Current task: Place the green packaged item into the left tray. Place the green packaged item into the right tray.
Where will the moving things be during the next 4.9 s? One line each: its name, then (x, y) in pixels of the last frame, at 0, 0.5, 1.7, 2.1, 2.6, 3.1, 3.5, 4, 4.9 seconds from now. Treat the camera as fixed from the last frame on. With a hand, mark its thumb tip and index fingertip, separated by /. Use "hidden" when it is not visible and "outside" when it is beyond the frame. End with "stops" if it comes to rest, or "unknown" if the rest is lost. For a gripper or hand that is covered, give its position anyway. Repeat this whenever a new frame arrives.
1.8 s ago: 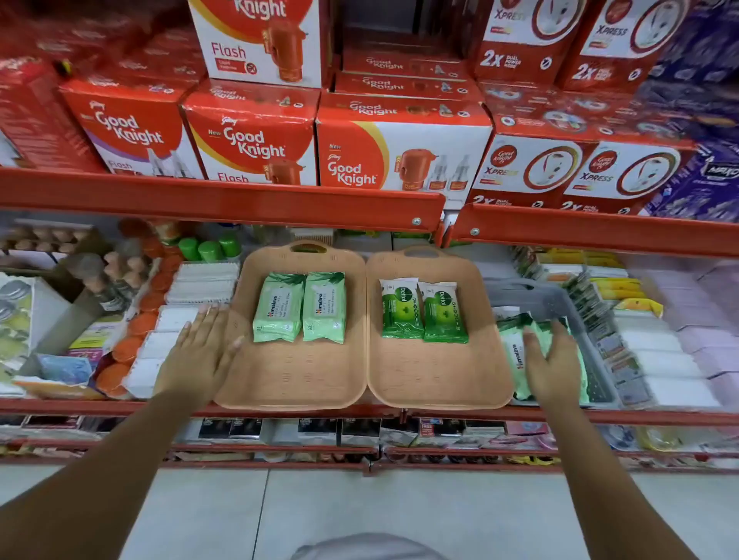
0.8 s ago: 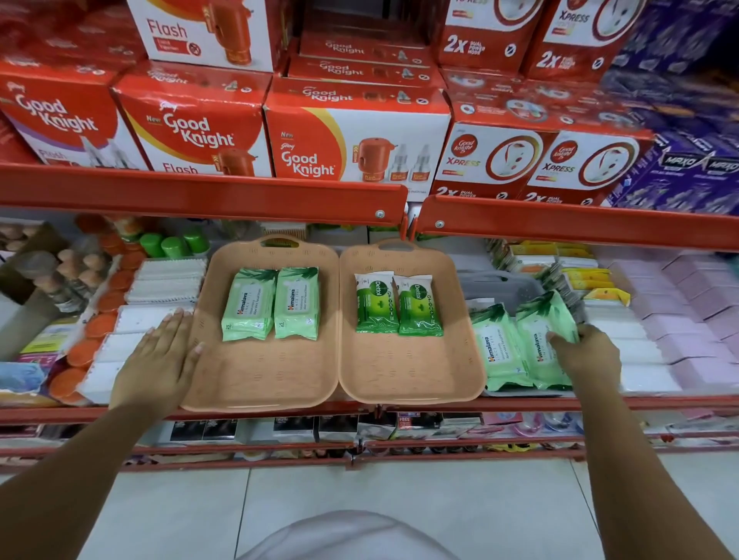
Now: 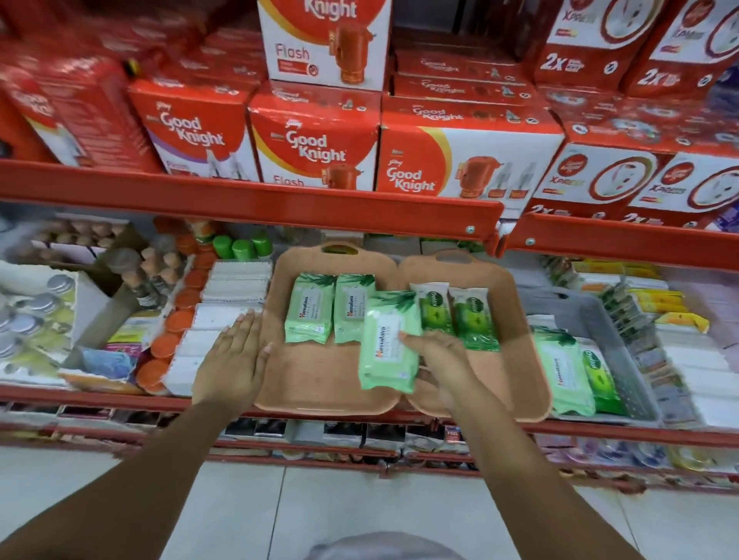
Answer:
light green Himalaya wipes pack: (389, 341) (299, 355) stops
light green Himalaya wipes pack: (562, 372) (562, 372) (558, 370) (568, 353) (423, 327) (354, 353) stops
green and white Dettol wipes pack: (599, 375) (599, 375) (599, 375) (599, 375) (599, 375) (599, 375) (599, 375) (587, 364) (579, 333)
right hand: (399, 342)/(403, 343) (306, 353)/(317, 352) (555, 356)/(572, 361) (580, 342)/(602, 340) (441, 327)/(444, 318) (370, 347)/(380, 335) (410, 331)/(415, 298) (569, 370)/(590, 361) (568, 340)/(589, 323)

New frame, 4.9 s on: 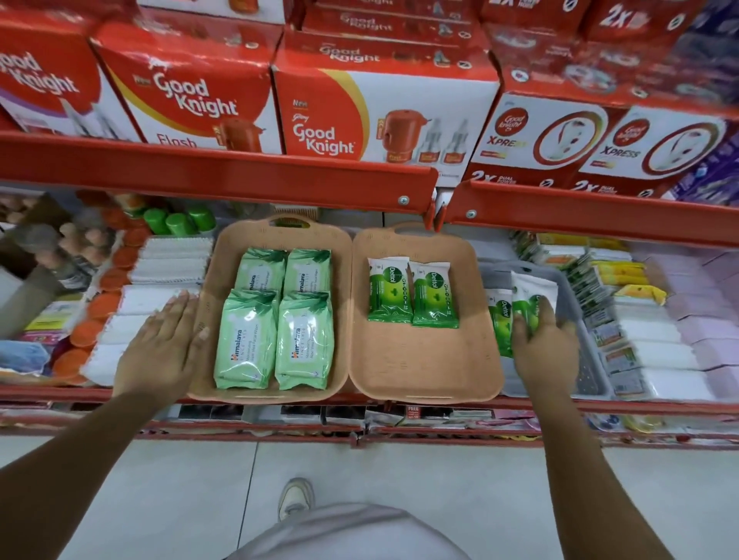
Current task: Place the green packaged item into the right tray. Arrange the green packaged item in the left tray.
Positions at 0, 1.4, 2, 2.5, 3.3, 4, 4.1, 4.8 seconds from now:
green and white Dettol wipes pack: (533, 309) (393, 343) stops
green and white Dettol wipes pack: (500, 321) (503, 318) (487, 298) (432, 337) (437, 342) stops
left hand: (202, 330)/(188, 297) (201, 330)/(187, 298) (203, 330)/(188, 298) (201, 330)/(187, 300) (275, 327)/(255, 292) (269, 336)/(247, 300) (274, 342)/(248, 300) (270, 346)/(251, 309)
right hand: (523, 316)/(546, 298) (486, 316)/(498, 305) (477, 308)/(492, 279) (411, 329)/(435, 317) (272, 350)/(295, 298) (268, 354)/(291, 318) (268, 353)/(291, 314) (274, 352)/(295, 312)

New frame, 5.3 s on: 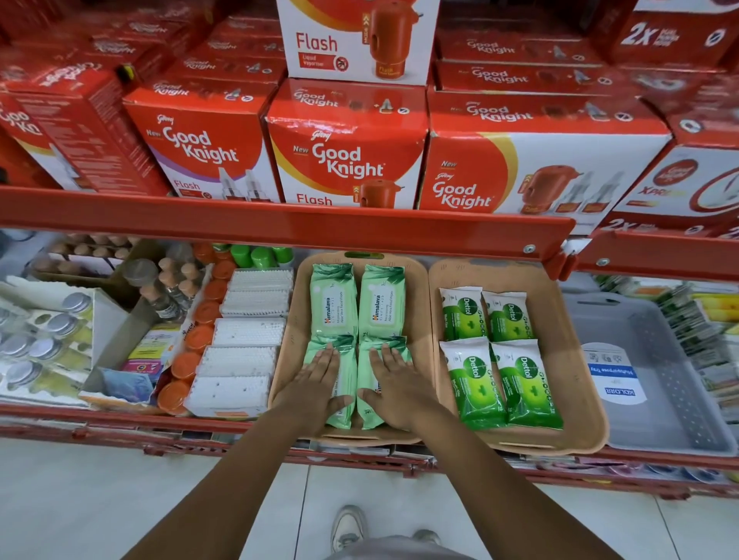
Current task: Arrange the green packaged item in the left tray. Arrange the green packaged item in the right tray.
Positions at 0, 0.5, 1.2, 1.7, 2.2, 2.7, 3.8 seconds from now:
green and white Dettol wipes pack: (527, 383) (527, 383) (527, 383) (527, 383) (527, 383) (520, 377) (527, 399)
left hand: (360, 395)/(336, 348) (358, 352)/(337, 318) (354, 332)/(342, 297) (354, 384)/(334, 341) (357, 362)/(341, 335) (486, 382)/(488, 342) (499, 349)/(487, 316)
right hand: (359, 385)/(373, 344) (362, 355)/(374, 314) (363, 342)/(377, 298) (349, 389)/(376, 340) (370, 373)/(384, 336) (510, 376)/(513, 344) (515, 350)/(509, 319)

